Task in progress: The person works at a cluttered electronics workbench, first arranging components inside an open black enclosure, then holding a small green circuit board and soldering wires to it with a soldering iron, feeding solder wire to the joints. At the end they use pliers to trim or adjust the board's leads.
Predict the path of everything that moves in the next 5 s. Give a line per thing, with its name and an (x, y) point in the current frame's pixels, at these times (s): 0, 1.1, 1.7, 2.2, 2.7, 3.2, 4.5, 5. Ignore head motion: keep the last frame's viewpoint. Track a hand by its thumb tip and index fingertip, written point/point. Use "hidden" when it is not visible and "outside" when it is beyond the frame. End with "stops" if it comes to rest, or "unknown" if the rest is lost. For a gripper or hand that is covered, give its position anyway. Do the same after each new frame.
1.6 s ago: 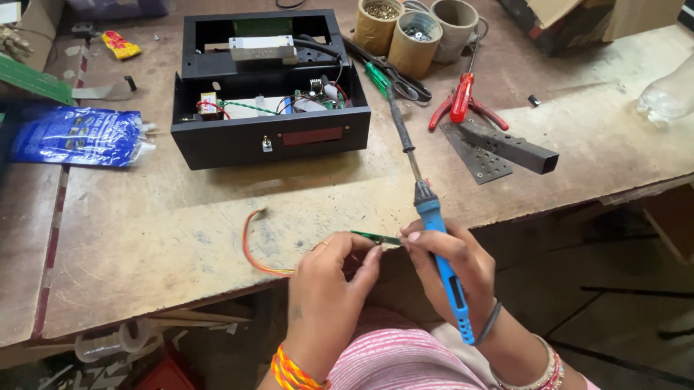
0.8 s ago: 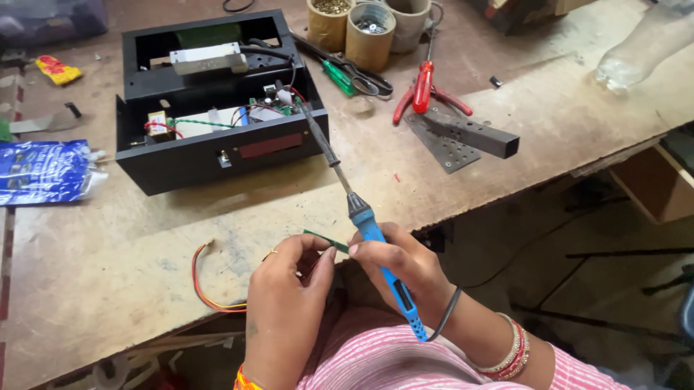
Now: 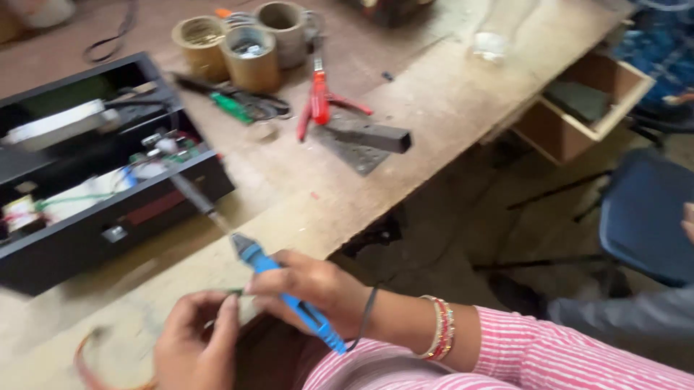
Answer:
blue soldering iron: (253, 255) (314, 219) (320, 260) (310, 261) (272, 248) (299, 244) (282, 249) (293, 253)
multicolored wire harness with white connector: (112, 387) outside outside outside outside outside outside outside
left hand: (233, 304)/(227, 299) (227, 305)/(219, 307) (228, 300)/(222, 304) (227, 299)/(218, 305) (230, 300)/(218, 302) (210, 321)/(215, 310) (202, 316)/(206, 310) (221, 307)/(212, 311)
right hand: (261, 305)/(255, 286) (321, 242)/(320, 223) (338, 264)/(328, 248) (325, 263)/(316, 250) (279, 245)/(274, 233) (308, 245)/(304, 231) (290, 247)/(285, 233) (304, 251)/(303, 240)

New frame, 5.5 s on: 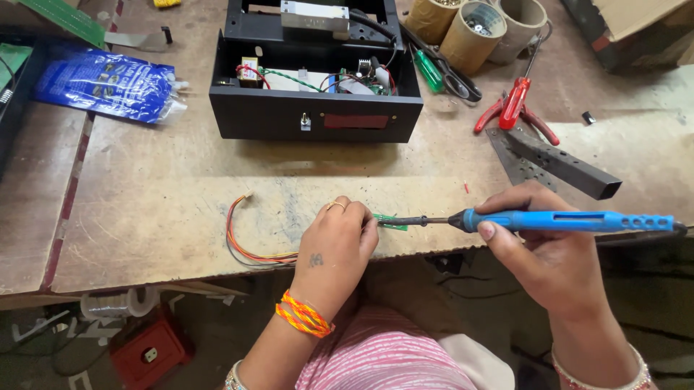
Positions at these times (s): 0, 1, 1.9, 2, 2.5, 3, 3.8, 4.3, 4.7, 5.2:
blue soldering iron: (473, 220) (468, 211) (458, 212) (457, 213) (455, 219) (469, 230) (454, 221) (508, 221) (681, 236) outside
small green circuit board: (383, 221) (375, 216) (373, 219) (373, 219) (372, 225) (372, 230) (371, 227) (367, 231) (367, 231) (378, 238)
multicolored wire harness with white connector: (268, 260) (267, 258) (266, 260) (266, 260) (266, 264) (261, 262) (261, 263) (221, 260) (222, 246) (222, 246)
left hand: (372, 223)/(362, 223) (369, 227)/(360, 221) (363, 224)/(357, 221) (363, 224)/(356, 221) (361, 224)/(353, 221) (361, 225)/(355, 223) (359, 225)/(353, 224) (315, 189)/(314, 186) (322, 206)/(322, 184) (365, 244)/(360, 217)
right hand: (484, 227)/(487, 212) (483, 213)/(486, 199) (476, 216)/(479, 202) (476, 217)/(478, 204) (468, 218)/(470, 205) (480, 227)/(482, 214) (465, 221)/(468, 210) (521, 222)/(521, 207) outside/(691, 236) outside

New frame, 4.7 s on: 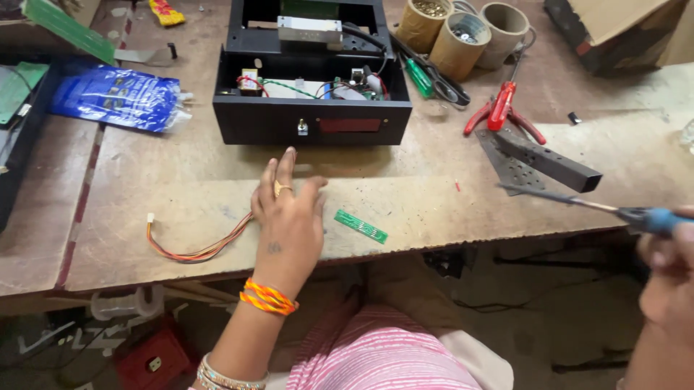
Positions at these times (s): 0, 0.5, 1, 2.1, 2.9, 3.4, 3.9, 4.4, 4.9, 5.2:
blue soldering iron: (659, 221) outside (615, 188) (615, 188) (615, 188) (615, 188) (615, 188) (615, 188) (609, 185) (671, 212)
small green circuit board: (361, 226) (372, 230) (378, 222) (379, 227) (376, 226) (391, 218) (445, 263) (451, 259) (453, 251) (429, 235)
left hand: (319, 202)/(319, 181) (360, 237)/(355, 211) (358, 225)/(365, 209) (358, 226)/(357, 215) (358, 225)/(358, 218) (369, 237)/(366, 222) (426, 303)/(434, 265) (440, 298)/(436, 280) (432, 275)/(434, 272) (413, 259)/(414, 260)
right hand: (676, 227)/(671, 222) (677, 224)/(681, 216) (459, 237)/(460, 227) (412, 243)/(407, 227) (442, 259)/(445, 248) (450, 302)/(452, 292) (447, 288)/(444, 268) (484, 291)/(464, 265) (618, 211)/(654, 195) (652, 215)/(674, 209)

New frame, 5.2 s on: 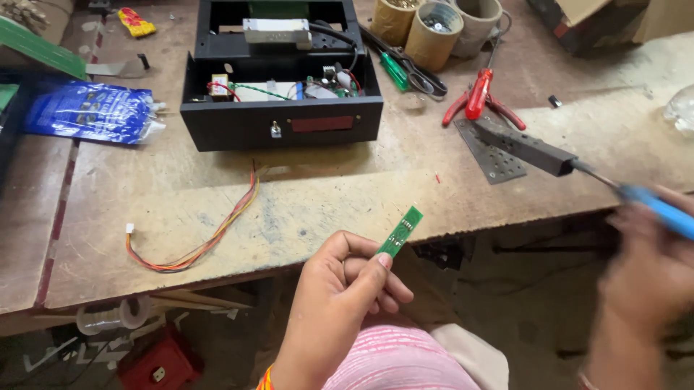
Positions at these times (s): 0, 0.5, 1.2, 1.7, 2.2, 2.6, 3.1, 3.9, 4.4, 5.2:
blue soldering iron: (634, 195) (545, 281) (518, 286) (505, 285) (496, 292) (510, 283) (489, 294) (493, 284) (481, 289) (481, 291)
small green circuit board: (398, 235) (359, 209) (358, 211) stops
left hand: (384, 260)/(387, 261) (354, 227)/(351, 227) (350, 235)/(348, 232) stops
right hand: (620, 199)/(641, 191) (549, 289)/(577, 277) (526, 295)/(562, 276) (510, 296)/(546, 280) (496, 306)/(530, 289) (508, 296)/(547, 280) (489, 308)/(524, 291) (491, 299)/(527, 281) (481, 306)/(515, 287) (482, 308)/(517, 289)

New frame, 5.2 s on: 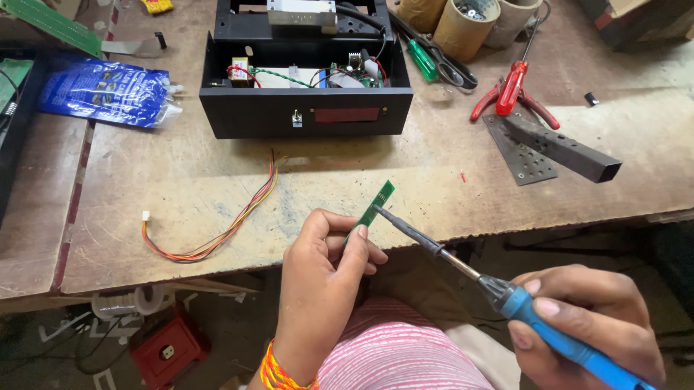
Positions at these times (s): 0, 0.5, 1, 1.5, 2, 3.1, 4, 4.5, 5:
blue soldering iron: (517, 303) (514, 304) (513, 303) (515, 304) (508, 296) (503, 303) (517, 293) (533, 282) (551, 280)
right hand: (508, 317)/(552, 300) (503, 318)/(545, 301) (502, 317)/(543, 303) (505, 317)/(547, 302) (496, 311)/(538, 298) (492, 315)/(530, 301) (513, 303)/(552, 283) (534, 287)/(573, 272) (564, 282)/(596, 274)

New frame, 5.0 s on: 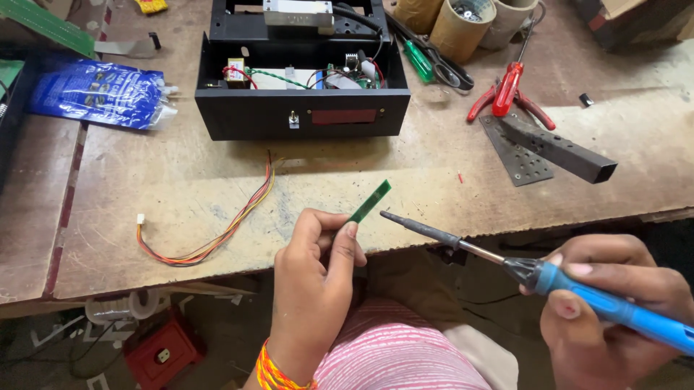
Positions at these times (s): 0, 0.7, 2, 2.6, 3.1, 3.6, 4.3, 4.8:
blue soldering iron: (548, 278) (515, 288) (518, 293) (510, 300) (507, 300) (505, 304) (527, 286) (540, 273)
right hand: (560, 280)/(591, 272) (518, 299)/(553, 278) (511, 305)/(550, 286) (504, 310)/(543, 292) (501, 311)/(537, 294) (500, 316)/(535, 300) (524, 298)/(562, 280) (539, 280)/(578, 270)

